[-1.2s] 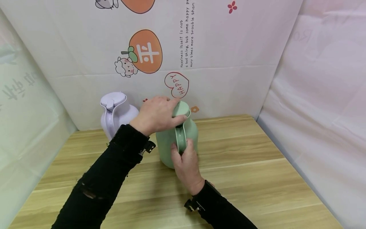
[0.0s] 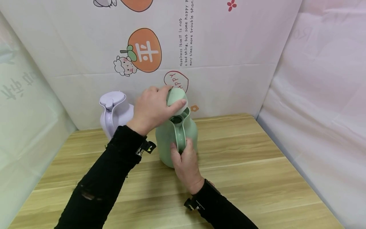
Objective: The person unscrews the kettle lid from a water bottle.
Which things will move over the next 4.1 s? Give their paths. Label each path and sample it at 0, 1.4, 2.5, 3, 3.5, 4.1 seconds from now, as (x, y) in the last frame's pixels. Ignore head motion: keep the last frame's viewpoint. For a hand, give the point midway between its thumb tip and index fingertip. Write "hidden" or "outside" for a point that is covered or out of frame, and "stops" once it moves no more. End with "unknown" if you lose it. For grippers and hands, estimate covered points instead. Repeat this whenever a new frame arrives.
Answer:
green kettle: (176, 137) (177, 132) (193, 122) (196, 120) (198, 118) (200, 117)
green and white kettle lid: (176, 101) (144, 108) (160, 127) (166, 130) (168, 131) (171, 131)
left hand: (181, 95) (140, 101) (158, 124) (164, 127) (172, 132) (175, 137)
right hand: (179, 143) (188, 136) (207, 121) (210, 119) (212, 117) (214, 116)

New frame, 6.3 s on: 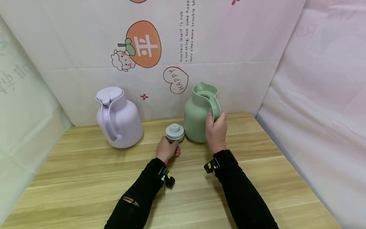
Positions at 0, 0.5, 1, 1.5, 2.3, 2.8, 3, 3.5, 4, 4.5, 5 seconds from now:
left hand: (179, 142) (180, 143) (181, 143) (180, 142) (169, 138) (161, 136) (159, 140) (161, 152) (161, 153) (161, 153) (158, 150)
right hand: (217, 112) (217, 112) (217, 112) (217, 113) (214, 114) (218, 118) (215, 123) (185, 141) unknown

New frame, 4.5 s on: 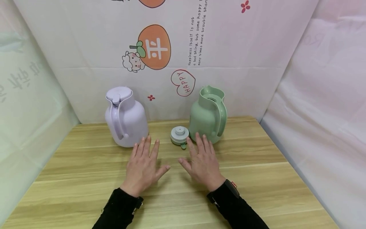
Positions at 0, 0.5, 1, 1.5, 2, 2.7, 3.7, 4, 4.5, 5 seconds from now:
left hand: (167, 153) (165, 150) (143, 137) (99, 121) (94, 120) (97, 114) (107, 112) (109, 112) (109, 115) (112, 119)
right hand: (188, 148) (185, 147) (175, 136) (163, 123) (156, 116) (148, 112) (143, 111) (142, 111) (144, 114) (146, 117)

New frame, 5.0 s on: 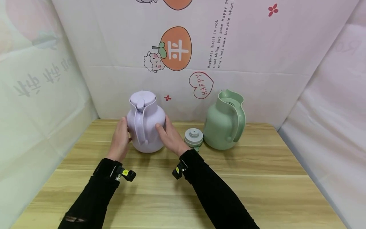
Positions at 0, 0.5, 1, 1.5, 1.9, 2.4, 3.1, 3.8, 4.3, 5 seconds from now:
lavender kettle: (146, 123) (148, 127) (148, 130) (150, 134) (151, 137) (152, 139) stops
lavender kettle lid: (142, 99) (144, 102) (145, 105) (147, 109) (148, 111) (149, 114) stops
left hand: (131, 116) (131, 120) (132, 123) (133, 127) (133, 130) (133, 134) (134, 136) (133, 137) (130, 138) (136, 148)
right hand: (163, 117) (163, 121) (165, 125) (166, 130) (166, 134) (168, 136) (171, 139) (173, 138) (174, 138) (176, 134)

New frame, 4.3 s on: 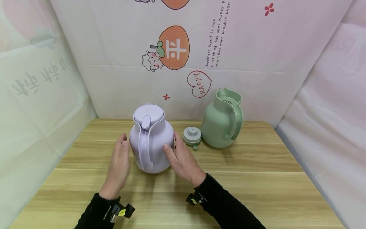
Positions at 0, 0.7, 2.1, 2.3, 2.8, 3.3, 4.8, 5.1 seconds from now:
lavender kettle lid: (149, 114) (149, 114) (149, 114) (149, 114) (149, 114) (149, 114) (142, 113) (141, 113)
left hand: (129, 136) (134, 146) (150, 148) (150, 148) (150, 147) (150, 147) (151, 150) (151, 150)

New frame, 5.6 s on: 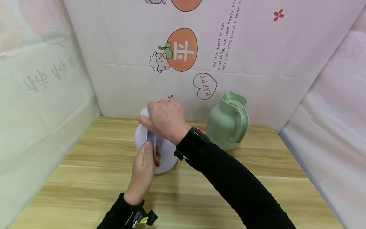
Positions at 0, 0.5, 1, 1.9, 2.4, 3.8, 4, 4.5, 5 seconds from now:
right hand: (149, 116) (151, 116) (151, 117) (151, 118) (153, 117) (154, 117) (156, 118) (157, 119) (150, 115)

